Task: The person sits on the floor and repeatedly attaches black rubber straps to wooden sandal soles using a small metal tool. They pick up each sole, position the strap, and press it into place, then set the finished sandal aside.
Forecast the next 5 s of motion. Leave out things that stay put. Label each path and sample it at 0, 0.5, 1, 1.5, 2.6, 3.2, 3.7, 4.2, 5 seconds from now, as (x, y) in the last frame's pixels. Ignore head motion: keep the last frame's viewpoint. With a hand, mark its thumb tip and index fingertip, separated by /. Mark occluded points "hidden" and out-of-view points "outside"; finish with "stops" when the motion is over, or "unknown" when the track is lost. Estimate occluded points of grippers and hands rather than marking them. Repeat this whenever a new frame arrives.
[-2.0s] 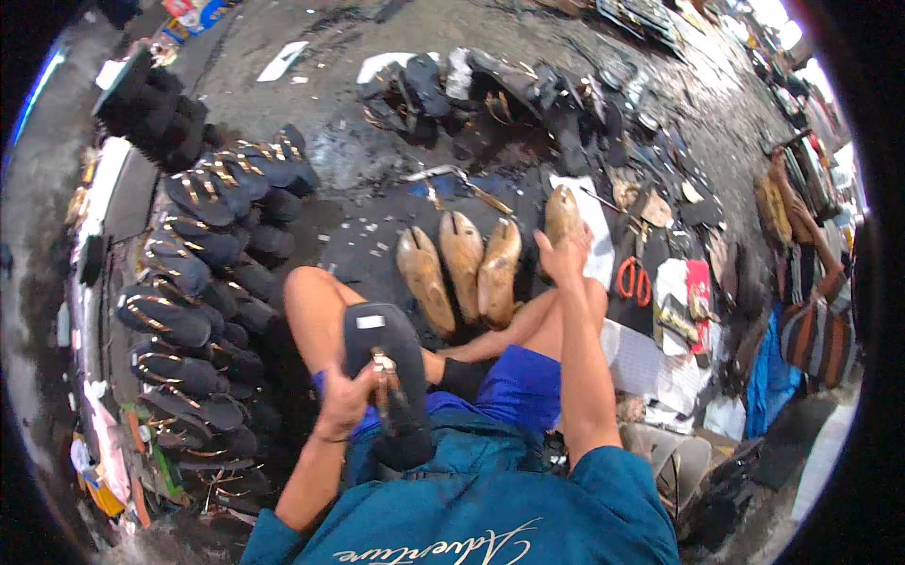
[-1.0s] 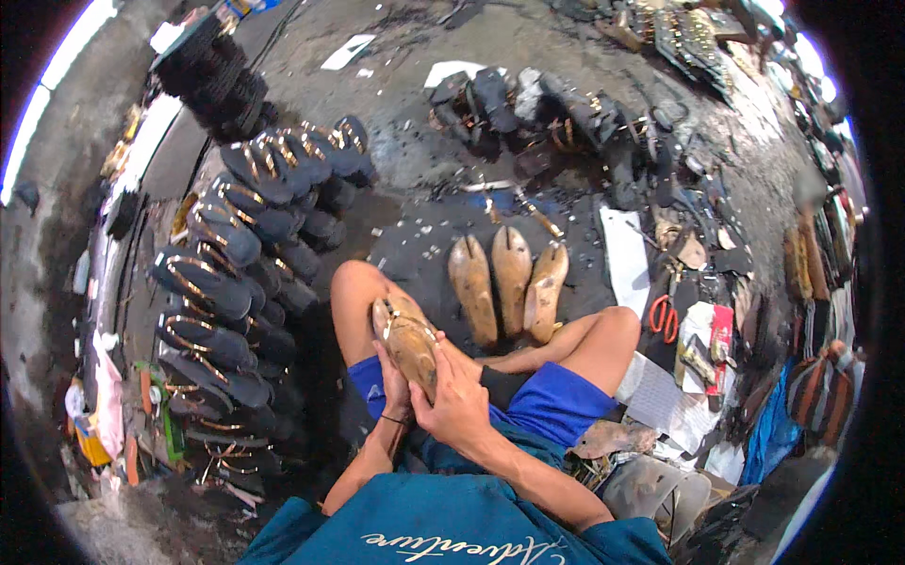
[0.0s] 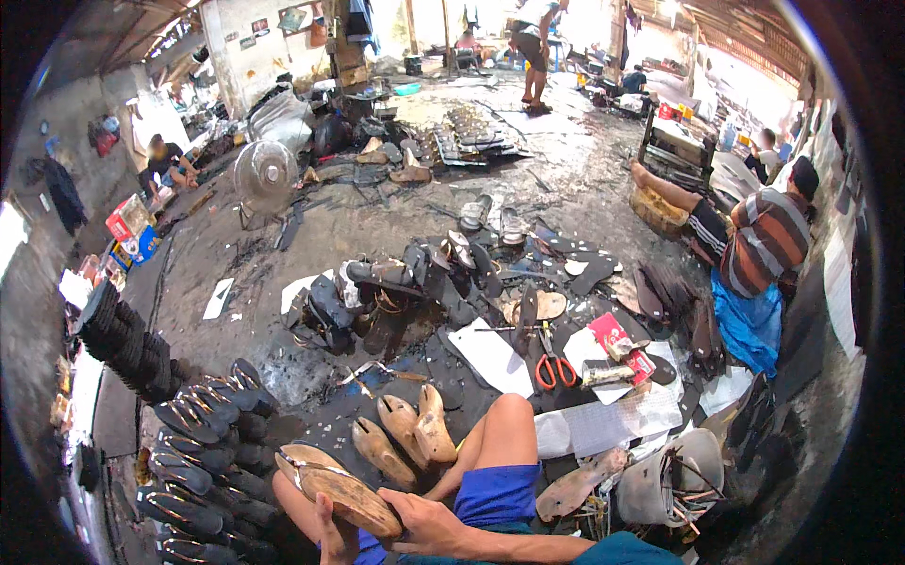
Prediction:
wooden shoe last: (337, 489) (343, 526) (329, 485) (449, 501) (424, 494) (390, 480) (446, 401) (462, 373) (462, 373)
black sandal with gold straps: (337, 486) (358, 510) (330, 491) (442, 498) (416, 480) (371, 486) (156, 457) (169, 431) (169, 431)
left hand: (325, 507)/(318, 470) (356, 509)/(338, 483) (361, 514)/(326, 481) (384, 510)/(385, 506) (400, 535)/(390, 502) (353, 509)/(352, 478) (131, 431)/(152, 421) (348, 440)/(333, 430) (409, 384)/(405, 355)
right hand: (386, 546)/(382, 492) (403, 547)/(391, 557) (406, 548)/(389, 499) (484, 503)/(433, 483) (426, 528)/(418, 480) (408, 511)/(411, 475) (468, 416)/(479, 391) (416, 341)/(412, 325) (440, 358)/(452, 338)

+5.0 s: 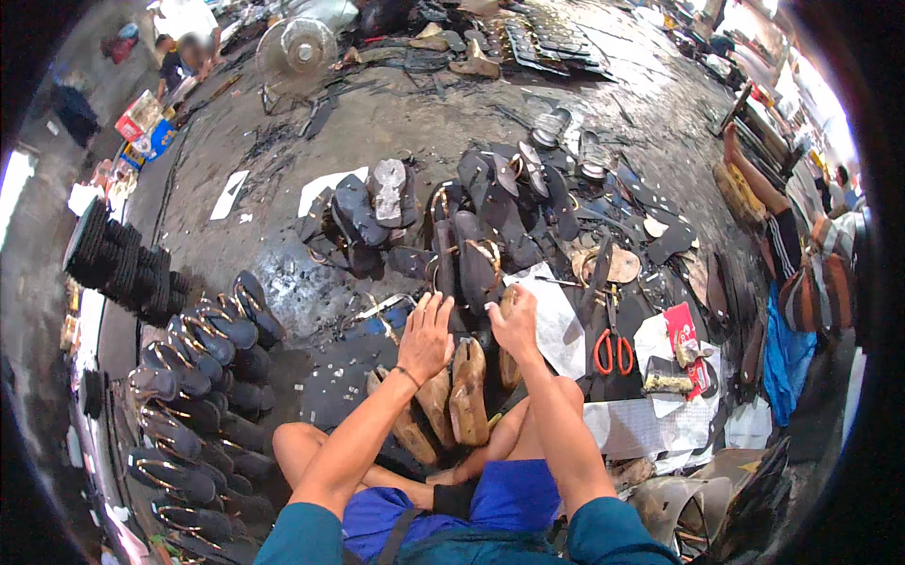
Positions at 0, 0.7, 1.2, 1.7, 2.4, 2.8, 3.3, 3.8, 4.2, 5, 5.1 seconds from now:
wooden shoe last: (509, 339) (509, 339) (509, 339) (509, 339) (424, 538) (381, 517) (349, 495) (409, 524) (345, 498) outside outside
black sandal with gold straps: (477, 261) (493, 303) outside (368, 524) (348, 471) (364, 507) (344, 498) (397, 522) (348, 497) (393, 556) (392, 555)
black sandal with gold straps: (443, 261) (362, 297) (349, 316) stops
left hand: (444, 338)/(444, 302) (417, 355)/(400, 308) outside (378, 538)/(366, 519) (337, 474)/(371, 454) (330, 504)/(379, 474) (320, 494)/(354, 467) outside/(392, 497) (324, 533)/(364, 485) outside/(382, 564) outside/(380, 564)
right hand: (486, 310)/(506, 287) (536, 339)/(530, 326) outside (451, 444)/(456, 417) (452, 563)/(448, 532) (399, 558)/(402, 519) (374, 533)/(373, 499) (395, 516)/(376, 496) outside/(406, 506) outside outside

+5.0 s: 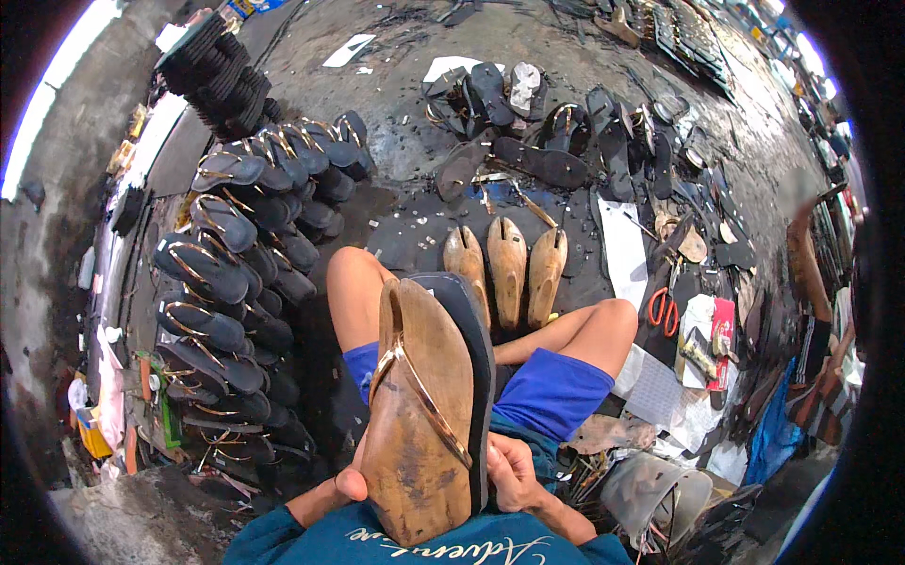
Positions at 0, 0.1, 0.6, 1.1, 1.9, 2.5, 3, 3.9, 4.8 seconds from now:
wooden shoe last: (419, 417) (418, 417) (359, 401) (418, 327) (536, 450) (578, 430) (484, 376) (517, 341) (582, 284)
black sandal with gold straps: (450, 388) (448, 388) (368, 362) (410, 311) (502, 417) (573, 375) (475, 353) (432, 260) (476, 284)
left hand: (366, 498)/(423, 402) (366, 498)/(422, 401) (405, 368)/(371, 285) (465, 421)/(394, 301) (461, 464)/(445, 488) (483, 420)/(501, 375) (433, 404)/(438, 372) (388, 212)/(460, 219) (475, 335)/(480, 325)
right hand: (484, 447)/(464, 460) (485, 454)/(471, 470) (440, 448)/(428, 464) (437, 440)/(484, 355) (587, 485)/(542, 429) (562, 459)/(550, 351) (445, 402)/(485, 356) (546, 392)/(565, 341) (505, 245)/(511, 212)

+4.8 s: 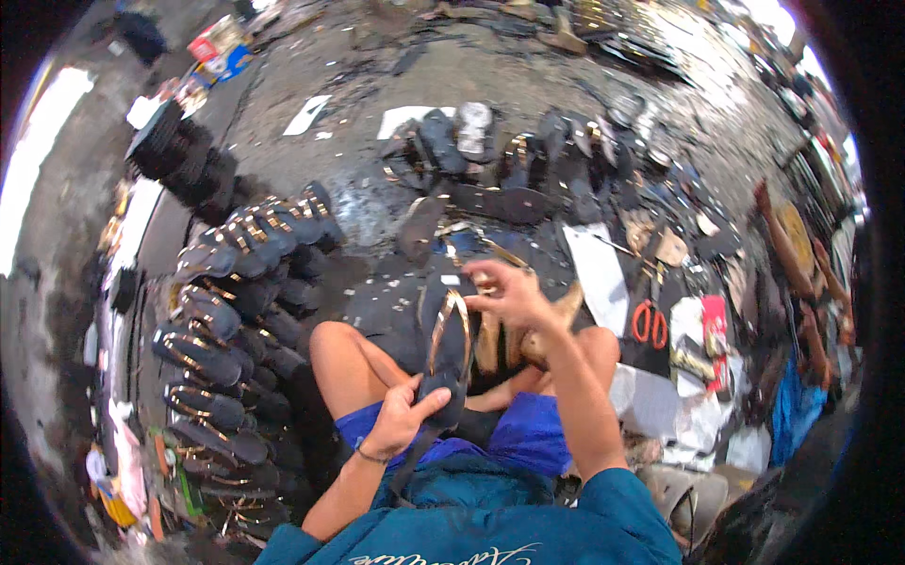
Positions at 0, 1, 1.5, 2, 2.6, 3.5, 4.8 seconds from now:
wooden shoe last: (556, 319) (556, 319) (556, 319) (558, 306) (568, 293) stops
wooden shoe last: (518, 332) (518, 332) (518, 332) (518, 332) (457, 434) (412, 341) (399, 477)
black sandal with gold straps: (447, 343) (205, 291) stops
black sandal with gold straps: (502, 203) (405, 310) (416, 489) (393, 430) (380, 392) (401, 354) (418, 417)
left hand: (447, 395)/(453, 384) (423, 378)/(435, 341) (419, 512)/(427, 482) (392, 415)/(388, 395) (377, 375)/(396, 370) (434, 394)/(403, 339) (354, 554)/(407, 451)
right hand: (467, 304)/(471, 267) (491, 329)/(477, 322) (463, 513)/(438, 485) (543, 344)/(541, 320) (496, 453)/(472, 436) (422, 418)/(452, 371) (419, 494)/(404, 472)

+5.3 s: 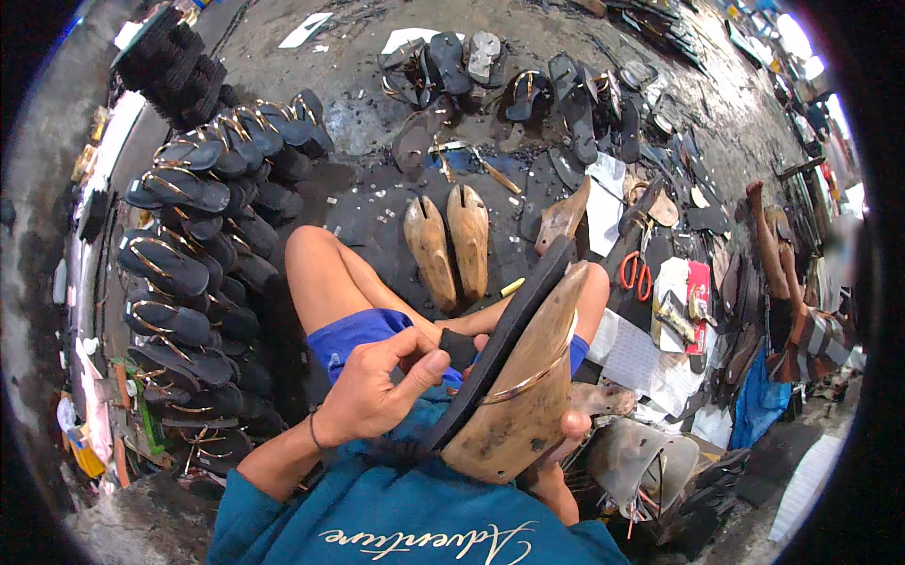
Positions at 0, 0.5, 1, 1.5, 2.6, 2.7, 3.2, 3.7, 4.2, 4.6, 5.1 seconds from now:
wooden shoe last: (520, 388) (511, 416) (493, 367) (437, 338) (499, 256) (499, 256) (499, 256) (499, 256) (499, 256) (508, 260) (419, 360)
black sandal with gold straps: (498, 346) (487, 376) (465, 340) (433, 323) (418, 298) (383, 282) (184, 190) stops
black sandal with gold straps: (416, 140) (416, 140) (416, 140) (416, 140) (416, 140) (416, 140) (416, 140) (399, 381) (404, 412) (379, 327) (352, 287)
left hand: (445, 360)/(440, 367) (446, 419)/(446, 442) (415, 392)/(412, 346) (394, 388)/(397, 342) (399, 282)/(445, 278) (386, 301)/(372, 267) (205, 248)/(164, 246) (412, 406)/(438, 364) (398, 435)/(397, 421) (375, 319)/(380, 308) (338, 282)/(376, 274)
right hand: (579, 415)/(515, 329) (572, 441)/(516, 388) (500, 458)/(469, 344) (397, 387)/(443, 324) (447, 249)/(441, 235) (413, 232)/(413, 212) (425, 176)/(433, 155) (472, 417)/(449, 399) (456, 434)/(423, 409) (481, 301)/(519, 253) (464, 391)/(452, 363)

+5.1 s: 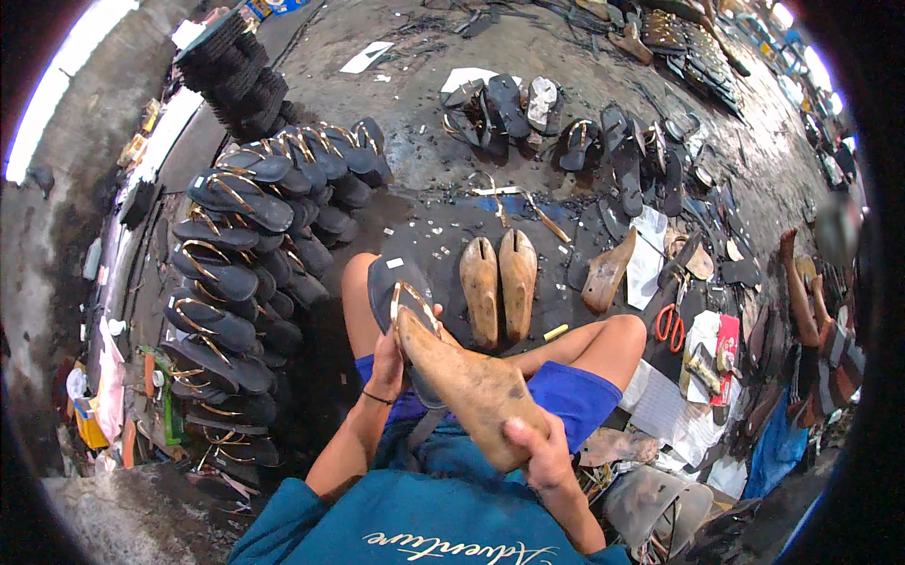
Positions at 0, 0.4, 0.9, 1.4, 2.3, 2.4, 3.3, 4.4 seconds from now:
wooden shoe last: (474, 393) (418, 377) (386, 342) (436, 296) (428, 426) (450, 425) (548, 442) (546, 332)
black sandal with gold straps: (404, 318) (406, 354) (388, 341) (437, 292) (459, 379) (480, 361) (524, 405) (463, 342)
left hand: (393, 311)/(429, 308) (358, 349)/(418, 336) (354, 344)/(406, 327) (445, 303)/(442, 288) (364, 528)/(422, 402) (362, 551)/(427, 401) (460, 465)/(446, 486) (441, 290)/(496, 301)
right hand: (508, 426)/(496, 400) (431, 426)/(453, 375) (400, 381)/(421, 339) (436, 372)/(476, 312) (488, 459)/(488, 490) (449, 458)/(434, 463) (586, 495)/(533, 429) (544, 330)/(560, 302)

